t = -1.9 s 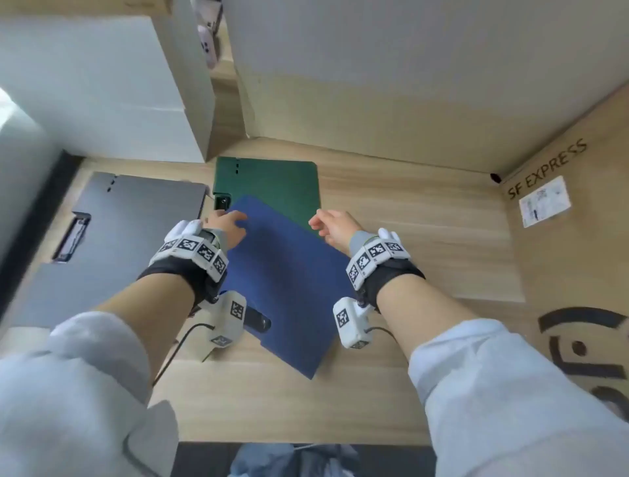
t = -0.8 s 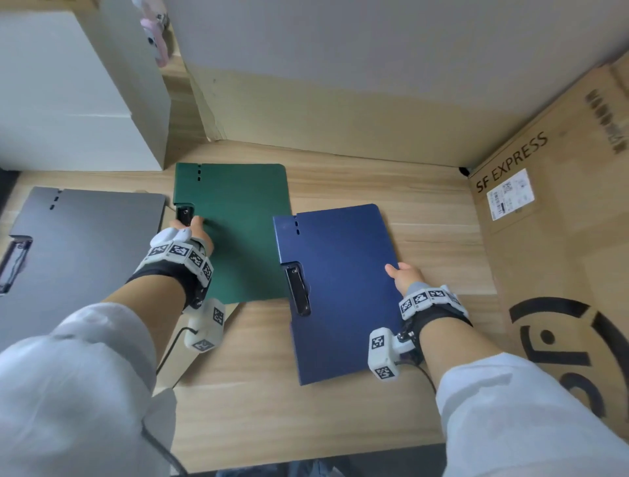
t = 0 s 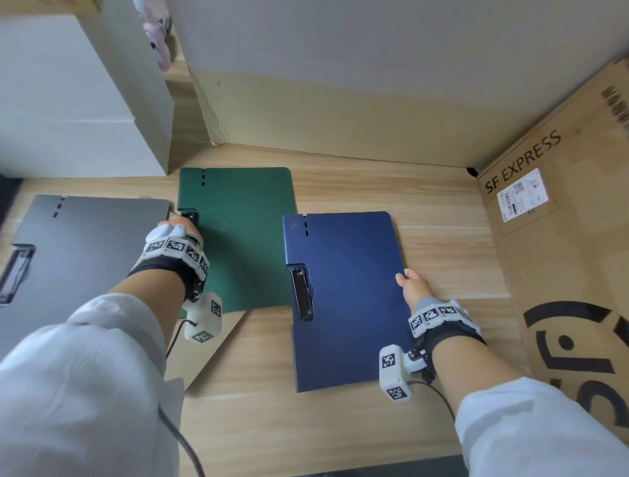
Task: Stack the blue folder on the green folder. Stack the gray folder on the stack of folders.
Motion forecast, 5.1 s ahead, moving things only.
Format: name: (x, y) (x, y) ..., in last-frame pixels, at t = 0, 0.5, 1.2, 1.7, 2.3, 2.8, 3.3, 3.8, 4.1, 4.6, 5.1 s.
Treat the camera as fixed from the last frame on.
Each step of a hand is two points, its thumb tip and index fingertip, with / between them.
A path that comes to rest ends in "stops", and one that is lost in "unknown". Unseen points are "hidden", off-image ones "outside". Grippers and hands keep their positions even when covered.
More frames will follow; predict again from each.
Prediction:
blue folder: (347, 297) (356, 293) (333, 370) (333, 370) (333, 370) (333, 370) hidden hidden hidden hidden hidden
green folder: (239, 236) (224, 236) (335, 289) (337, 295) (340, 294) (355, 295) (351, 294) (352, 282) stops
gray folder: (84, 268) (84, 268) (84, 268) (84, 268) (84, 268) (84, 268) (84, 268) (84, 268) (84, 268) (95, 278) (149, 264)
left hand: (196, 242)/(182, 235) (177, 224)/(151, 214) (286, 267)/(260, 258) (268, 281)/(264, 265) (280, 280)/(273, 271) (296, 287)/(289, 276) (294, 286)/(288, 272) (270, 270)/(269, 258) (164, 273)/(164, 259) (44, 282)/(6, 279) (84, 263)/(69, 289)
right hand: (399, 278)/(404, 272) (410, 277)/(414, 271) (382, 278)/(384, 279) (384, 291)/(385, 277) (387, 293)/(392, 278) (400, 282)/(407, 278) (399, 279)/(406, 277) (367, 249)/(366, 244) (264, 248)/(255, 249) (230, 257)/(217, 259) (218, 239)/(225, 237)

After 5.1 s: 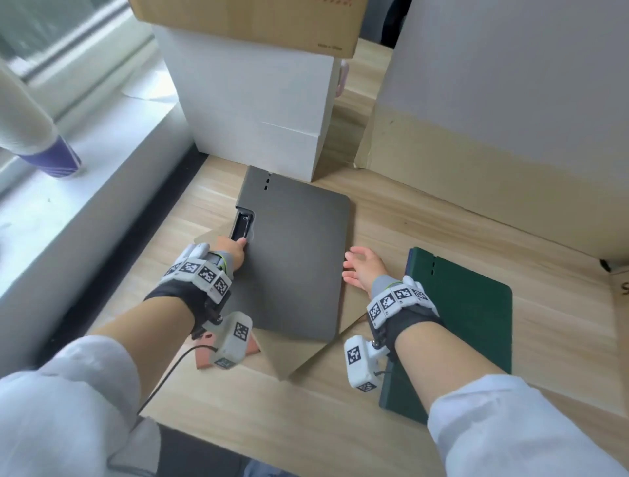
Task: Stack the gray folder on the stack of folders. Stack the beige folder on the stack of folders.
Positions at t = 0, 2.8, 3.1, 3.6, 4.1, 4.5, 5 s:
gray folder: (290, 254) (463, 328) (463, 328) (463, 328) (463, 328) hidden hidden
beige folder: (290, 352) (291, 281) (323, 285) (445, 321) (485, 352) (483, 351) (474, 336)
left hand: (241, 236)/(220, 252) (239, 277)/(231, 260) (278, 271)/(264, 237) (385, 284)/(380, 266) (420, 305)/(418, 283) (411, 302)/(409, 279) (360, 278)/(361, 264)
right hand: (348, 252)/(348, 250) (355, 277)/(352, 268) (374, 268)/(375, 273) (488, 325)/(484, 328) (514, 365)/(523, 363) (508, 361)/(518, 360) (496, 333)/(491, 322)

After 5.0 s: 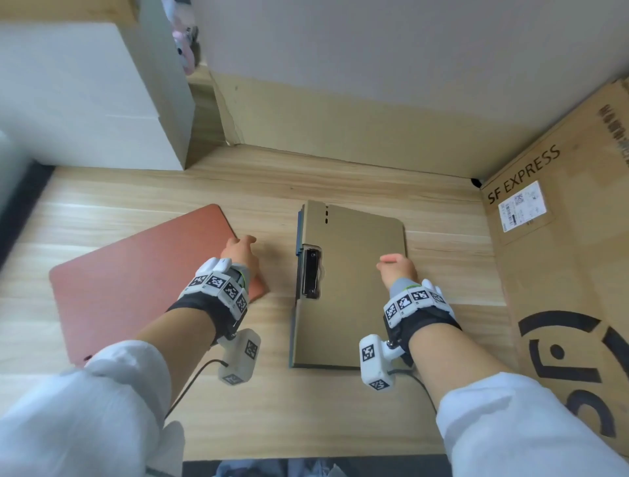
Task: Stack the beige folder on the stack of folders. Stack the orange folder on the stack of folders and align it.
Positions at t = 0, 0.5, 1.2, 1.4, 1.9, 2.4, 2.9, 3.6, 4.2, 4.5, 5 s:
orange folder: (152, 285) (176, 282) (184, 262) (208, 245) (261, 209) (268, 218) (342, 249) (355, 283) stops
left hand: (248, 253)/(251, 239) (117, 278)/(108, 273) (118, 261)/(117, 249) (140, 249)/(140, 240) (223, 231)/(193, 204) (224, 236)/(197, 198) (296, 254)/(284, 222) (308, 274)/(301, 244) stops
right hand: (382, 267)/(379, 259) (272, 247)/(264, 247) (236, 228)/(244, 237) (268, 221)/(280, 217) (302, 229)/(321, 222) (338, 234)/(341, 229) (389, 257)/(401, 260) (399, 302)/(415, 301) (399, 308)/(412, 305) (396, 302)/(405, 305) (393, 273)/(406, 295)

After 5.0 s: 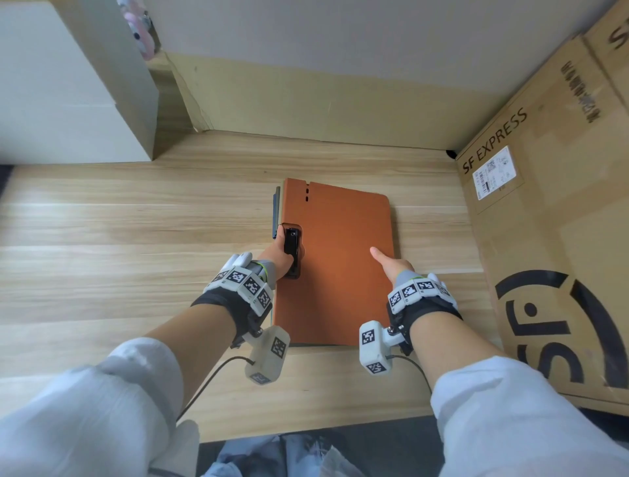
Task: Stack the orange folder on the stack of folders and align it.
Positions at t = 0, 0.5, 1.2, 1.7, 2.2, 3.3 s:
blue folder: hidden hidden hidden (329, 100) (339, 71) hidden
green folder: hidden hidden hidden (327, 106) (338, 75) hidden
gray folder: hidden hidden hidden (325, 112) (336, 78) hidden
beige folder: hidden hidden hidden (325, 114) (334, 77) hidden
orange folder: (336, 263) (331, 263) (336, 176) (317, 180) (324, 168) (417, 210)
left hand: (286, 256)/(280, 223) (279, 257)/(277, 224) (292, 198)/(286, 178) (275, 206)/(261, 197) (283, 191)/(259, 172) (401, 204)/(377, 216)
right hand: (369, 246)/(385, 268) (370, 239)/(382, 263) (382, 182)/(384, 180) (342, 193)/(352, 184) (351, 192)/(360, 191) (446, 203)/(467, 202)

